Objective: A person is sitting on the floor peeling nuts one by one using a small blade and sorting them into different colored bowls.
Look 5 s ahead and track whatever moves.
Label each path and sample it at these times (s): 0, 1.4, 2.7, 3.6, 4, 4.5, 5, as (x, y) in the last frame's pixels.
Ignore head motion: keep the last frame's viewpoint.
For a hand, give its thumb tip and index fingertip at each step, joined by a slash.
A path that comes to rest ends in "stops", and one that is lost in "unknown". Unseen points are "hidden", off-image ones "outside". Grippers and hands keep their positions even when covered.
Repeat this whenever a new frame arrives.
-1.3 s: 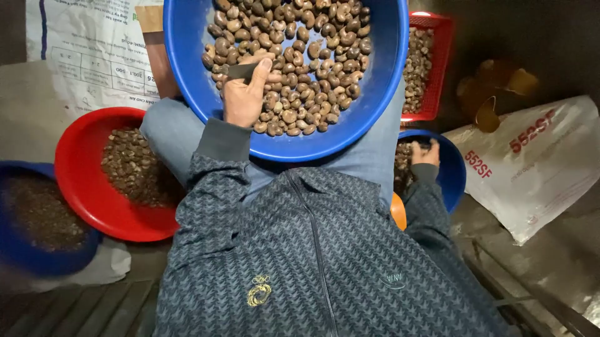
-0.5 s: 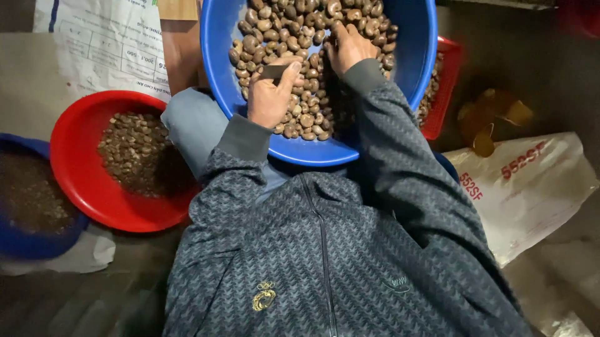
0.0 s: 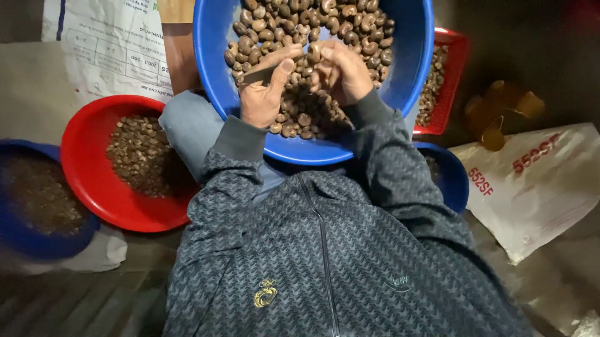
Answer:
brown cashew nut: (314, 52) (312, 60) (315, 62) (448, 153) hidden hidden hidden
left hand: (292, 66)/(299, 52) (300, 72)/(308, 63) (300, 74)/(309, 62) (299, 68)/(304, 60) (294, 70)/(299, 62) (289, 68)/(295, 57) (297, 69)/(306, 61)
right hand: (327, 52)/(315, 46) (312, 73)/(321, 59) (318, 70)/(309, 73) (440, 149)/(452, 147) (367, 51)/(372, 36) (336, 60)/(345, 44) (308, 80)/(318, 64)

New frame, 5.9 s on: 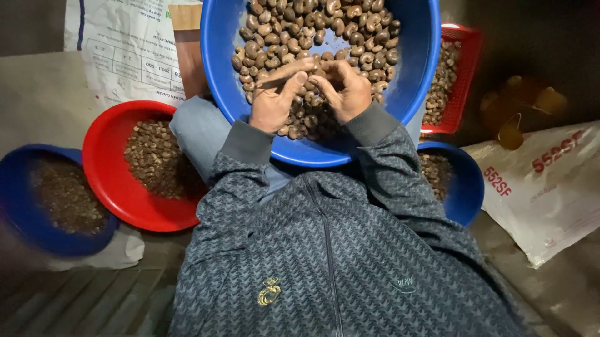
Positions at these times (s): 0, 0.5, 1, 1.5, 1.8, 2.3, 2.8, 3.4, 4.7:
small dark blade: (275, 82) (274, 84) (265, 75) stops
brown cashew nut: (317, 71) (319, 65) (427, 99) hidden hidden hidden hidden hidden hidden
left hand: (305, 78)/(311, 65) (304, 82)/(314, 71) (292, 70)/(300, 58) (297, 70)/(301, 61) (298, 72)/(303, 64) (290, 70)/(296, 62) (291, 66)/(296, 53) (295, 68)/(304, 57) (299, 68)/(304, 57)
right hand: (315, 80)/(324, 67) (323, 77)/(321, 74) (432, 96)/(433, 88) (433, 156)/(440, 161) (455, 99)/(469, 85) (340, 57)/(346, 42) (325, 59)/(328, 42) (310, 74)/(316, 52) (305, 78)/(313, 60)

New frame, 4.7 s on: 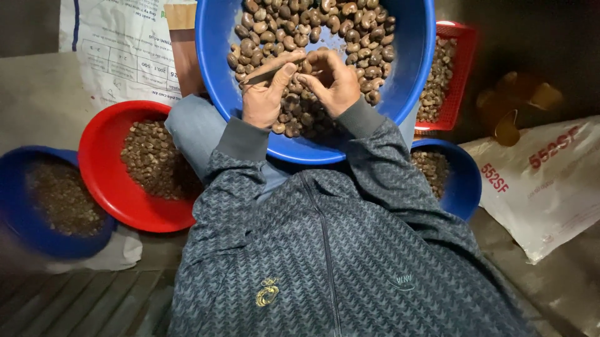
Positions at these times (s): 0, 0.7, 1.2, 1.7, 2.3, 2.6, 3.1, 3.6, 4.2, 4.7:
small dark blade: (264, 76) (269, 79) (264, 80) (263, 76) (262, 76) (246, 76) (253, 76) (255, 78) (261, 80) (262, 82)
brown cashew nut: (304, 67) (315, 67) (335, 70) (434, 152) hidden hidden hidden hidden hidden hidden
left hand: (294, 68)/(299, 57) (300, 75)/(306, 62) (291, 73)/(299, 60) (290, 72)/(297, 63) (287, 72)/(293, 60) (270, 66)/(274, 55) (276, 69)/(281, 60) (284, 68)/(291, 58) (291, 73)/(299, 64) (292, 74)/(296, 60)
right hand: (301, 78)/(309, 60) (306, 75)/(316, 59) (323, 78)/(338, 66) (422, 144)/(430, 145) (416, 79)/(427, 58) (309, 68)/(306, 50) (310, 69)/(311, 56) (296, 78)/(300, 54) (299, 75)/(306, 57) (296, 76)/(307, 60)

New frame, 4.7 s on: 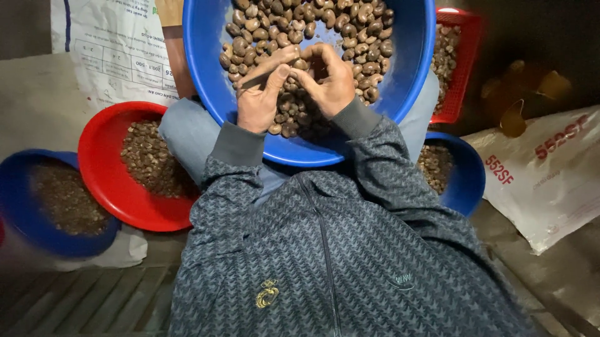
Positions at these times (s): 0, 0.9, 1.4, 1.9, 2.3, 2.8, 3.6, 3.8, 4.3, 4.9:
brown cashew nut: (300, 65) (302, 60) (304, 63) (337, 68) (455, 137) hidden hidden hidden hidden hidden
brown cashew nut: hidden hidden hidden hidden hidden hidden hidden (312, 39) (303, 50) (301, 61)
left hand: (289, 71)/(292, 56) (290, 72)/(297, 58) (289, 72)/(296, 59) (281, 69)/(288, 55) (279, 66)/(284, 53) (281, 67)/(285, 55) (276, 63)/(281, 53) (281, 65)/(289, 51) stops
right hand: (294, 72)/(305, 55) (299, 73)/(306, 57) (297, 73)/(308, 58) (333, 76)/(346, 63) (444, 135)/(455, 135) (484, 98)/(502, 86) (314, 42)/(324, 34) (317, 46)/(315, 38) (305, 64)/(304, 39) (300, 69)/(300, 49)

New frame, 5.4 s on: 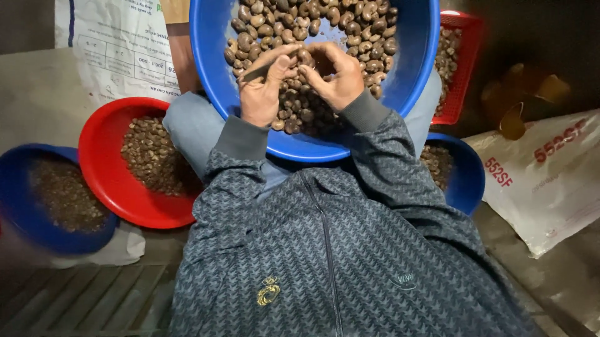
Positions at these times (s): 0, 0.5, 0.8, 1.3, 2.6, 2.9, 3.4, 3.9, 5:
brown cashew nut: (305, 57) (307, 58) (310, 57) (321, 56) hidden hidden hidden hidden hidden
left hand: (286, 62)/(292, 48) (290, 64)/(297, 51) (296, 67)/(302, 53) (290, 65)/(295, 52) (275, 64)/(275, 47) (278, 61)/(282, 47) (290, 62)/(296, 48) stops
right hand: (304, 70)/(306, 49) (308, 69)/(309, 47) (306, 67)/(306, 46) (316, 66)/(322, 43) (329, 6)/outside (326, 23)/(336, 16) (314, 57)/(304, 45) (315, 62)/(304, 42) (309, 68)/(305, 41)

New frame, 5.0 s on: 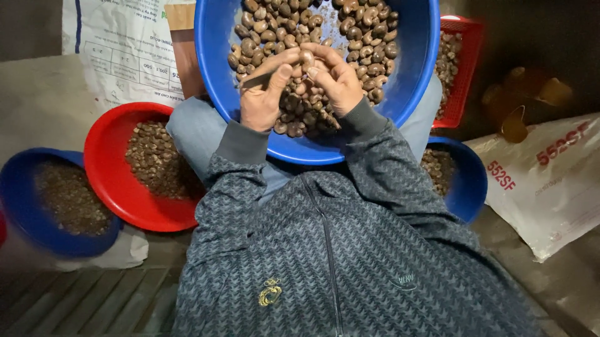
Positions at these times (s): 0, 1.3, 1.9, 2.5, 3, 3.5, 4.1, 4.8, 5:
brown cashew nut: (307, 59) (307, 65) (306, 62) (400, 67) hidden hidden hidden hidden hidden
left hand: (288, 72)/(294, 55) (297, 73)/(300, 60) (300, 79)/(307, 67) (289, 69)/(294, 55) (284, 67)/(286, 55) (279, 71)/(283, 59) (281, 65)/(283, 52) (294, 75)/(302, 64) (295, 76)/(304, 67)
right hand: (309, 72)/(305, 45) (308, 72)/(303, 49) (314, 75)/(312, 44) (397, 82)/(404, 47) (441, 155)/(447, 154) (373, 9)/outside (325, 39)/(329, 26) (309, 78)/(310, 53) (308, 81)/(311, 56)

